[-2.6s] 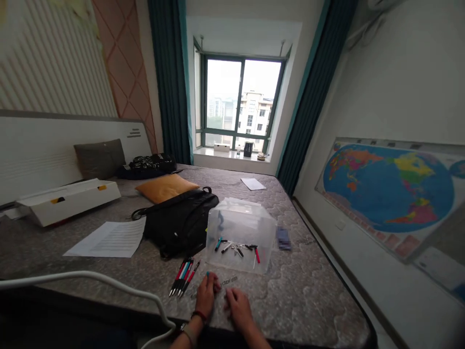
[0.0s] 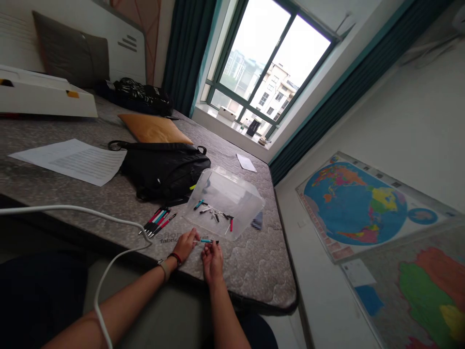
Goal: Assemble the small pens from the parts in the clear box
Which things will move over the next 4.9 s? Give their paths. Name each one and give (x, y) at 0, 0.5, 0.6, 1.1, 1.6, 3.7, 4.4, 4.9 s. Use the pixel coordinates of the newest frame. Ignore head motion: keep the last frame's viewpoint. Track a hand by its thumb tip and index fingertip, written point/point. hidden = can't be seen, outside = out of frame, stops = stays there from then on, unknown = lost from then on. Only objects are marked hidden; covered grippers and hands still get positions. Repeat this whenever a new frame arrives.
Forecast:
teal pen barrel: (206, 241) (207, 248) (206, 249) (210, 247) (214, 213) stops
right hand: (215, 241)/(213, 243) (210, 243)/(211, 247) (209, 244)/(211, 247) (213, 242)/(213, 249) (224, 243)/(222, 243) (205, 248)/(205, 245) (202, 245)/(202, 248) (222, 241)/(223, 237)

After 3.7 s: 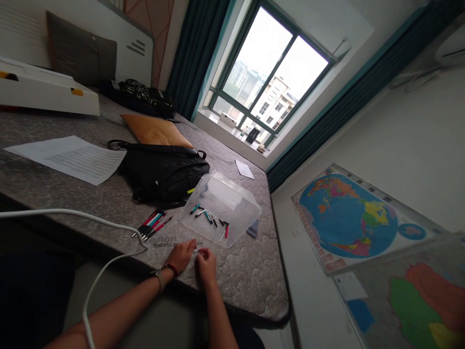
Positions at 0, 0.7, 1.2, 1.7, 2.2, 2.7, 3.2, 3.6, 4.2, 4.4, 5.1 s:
red pen barrel: (159, 228) (159, 228) (159, 228) (159, 228) (159, 228) (159, 228) (159, 228) (159, 228) (163, 226) (166, 225) (198, 253)
left hand: (194, 240)/(196, 249) (187, 232)/(192, 243) (188, 233)/(192, 244) (192, 237)/(196, 239) (180, 231)/(183, 231) (177, 225)/(185, 230) (178, 226)/(186, 231) (188, 242)/(187, 246) (165, 232)/(161, 230) (171, 228)/(166, 226) (198, 254)/(202, 254)
right hand: (199, 255)/(199, 252) (196, 252)/(196, 255) (216, 248)/(218, 244) (198, 252)/(197, 254) (198, 253)/(196, 256) (176, 248)/(175, 245) (211, 252)/(211, 249) (210, 255)/(208, 255) (210, 254)/(209, 255) (210, 253)/(209, 255) (211, 248)/(203, 265)

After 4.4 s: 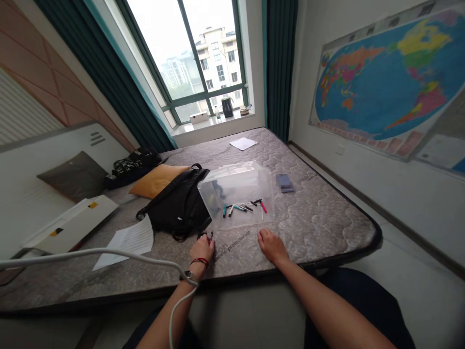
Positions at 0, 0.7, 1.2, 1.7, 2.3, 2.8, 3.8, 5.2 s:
red pen barrel: (210, 239) (248, 241) stops
left hand: (213, 240)/(209, 241) (246, 243)/(250, 240) (244, 244)/(247, 241) (245, 246)/(249, 242) (245, 245)/(249, 247) (247, 245)/(248, 247) (247, 244)/(248, 243) (246, 244)/(248, 248)
right hand: (258, 234)/(258, 236) (253, 231)/(258, 247) (250, 232)/(256, 246) (250, 234)/(256, 247) (251, 233)/(256, 246) (252, 235)/(256, 244) (252, 235)/(255, 243) (250, 240)/(255, 242)

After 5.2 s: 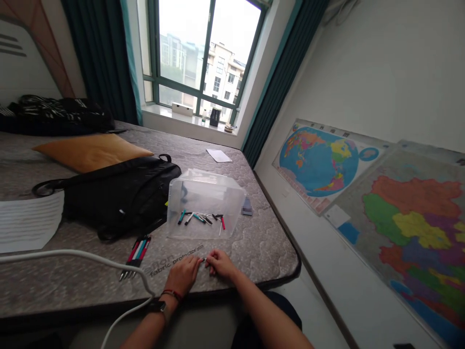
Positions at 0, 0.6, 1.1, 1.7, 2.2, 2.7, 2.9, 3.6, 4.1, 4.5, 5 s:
red pen barrel: (201, 261) (198, 260) (198, 260) (202, 263) (201, 266) (201, 270) (201, 271) (194, 268) (203, 268) (202, 276) (196, 278)
left hand: (200, 262)/(198, 267) (198, 259)/(197, 265) (196, 259)/(195, 265) (200, 265)/(199, 265) (210, 277)/(219, 277) (208, 289)/(222, 282) (188, 297)/(207, 263) (194, 269)/(195, 271) (207, 271)/(204, 271) (205, 279)/(203, 278) (203, 280)/(199, 278)
right hand: (205, 257)/(209, 261) (212, 245)/(213, 253) (203, 251)/(205, 270) (206, 248)/(205, 263) unknown

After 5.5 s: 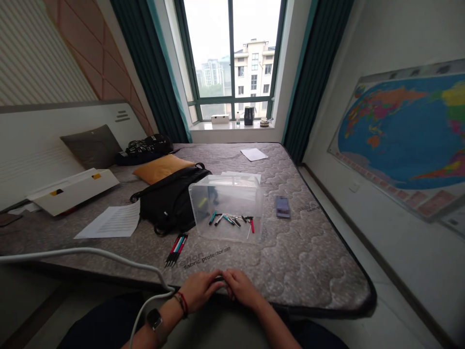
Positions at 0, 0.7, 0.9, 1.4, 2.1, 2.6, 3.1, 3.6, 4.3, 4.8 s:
red pen barrel: (217, 279) (202, 277) (202, 272) (219, 277) (223, 276) (221, 275) (219, 275) (223, 276) (219, 280) (219, 280)
left hand: (221, 283)/(221, 280) (204, 270)/(208, 280) (208, 271)/(208, 272) (225, 277)/(225, 275) (226, 274)/(225, 286) (224, 276)/(224, 289) unknown
right hand: (223, 272)/(226, 289) (250, 248)/(246, 254) (240, 253)/(240, 263) (224, 266)/(225, 283) (227, 263)/(228, 276) (223, 269)/(224, 277) (225, 265)/(226, 271) (231, 257)/(229, 272) (225, 271)/(226, 269) (223, 271)/(226, 273)

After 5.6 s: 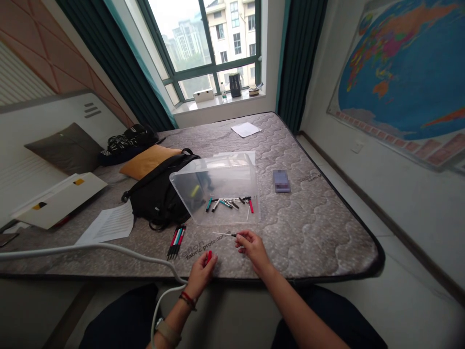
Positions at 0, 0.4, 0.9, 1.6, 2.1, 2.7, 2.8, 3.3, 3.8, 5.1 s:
red pen barrel: (209, 257) (213, 240) (200, 234) (199, 253) (208, 252) (193, 258) (194, 260) (209, 263) (209, 272) (214, 261)
black pen grip section: (235, 236) (227, 241) (232, 237) (233, 199) stops
thin white pen refill: (225, 235) (219, 237) (208, 230) (204, 246) (216, 249) (248, 217) stops
thin white pen rod: hidden hidden hidden hidden hidden (204, 252) (205, 252) (216, 255) (223, 239) hidden
left hand: (218, 255)/(212, 262) (223, 237)/(221, 243) (211, 227)/(208, 233) (205, 246)/(206, 248) (216, 247)/(216, 250) (200, 254)/(199, 258) (201, 254)/(200, 258) (217, 253)/(216, 257) (212, 254)/(216, 256) (222, 260)/(223, 257)
right hand: (237, 236)/(237, 235) (230, 243)/(230, 241) (233, 240)/(237, 240) (233, 239)/(235, 231) (223, 252)/(222, 251) (240, 236)/(244, 231) (243, 230)/(248, 228) (220, 262)/(220, 253) (228, 245)/(225, 242) (231, 241)/(233, 241)

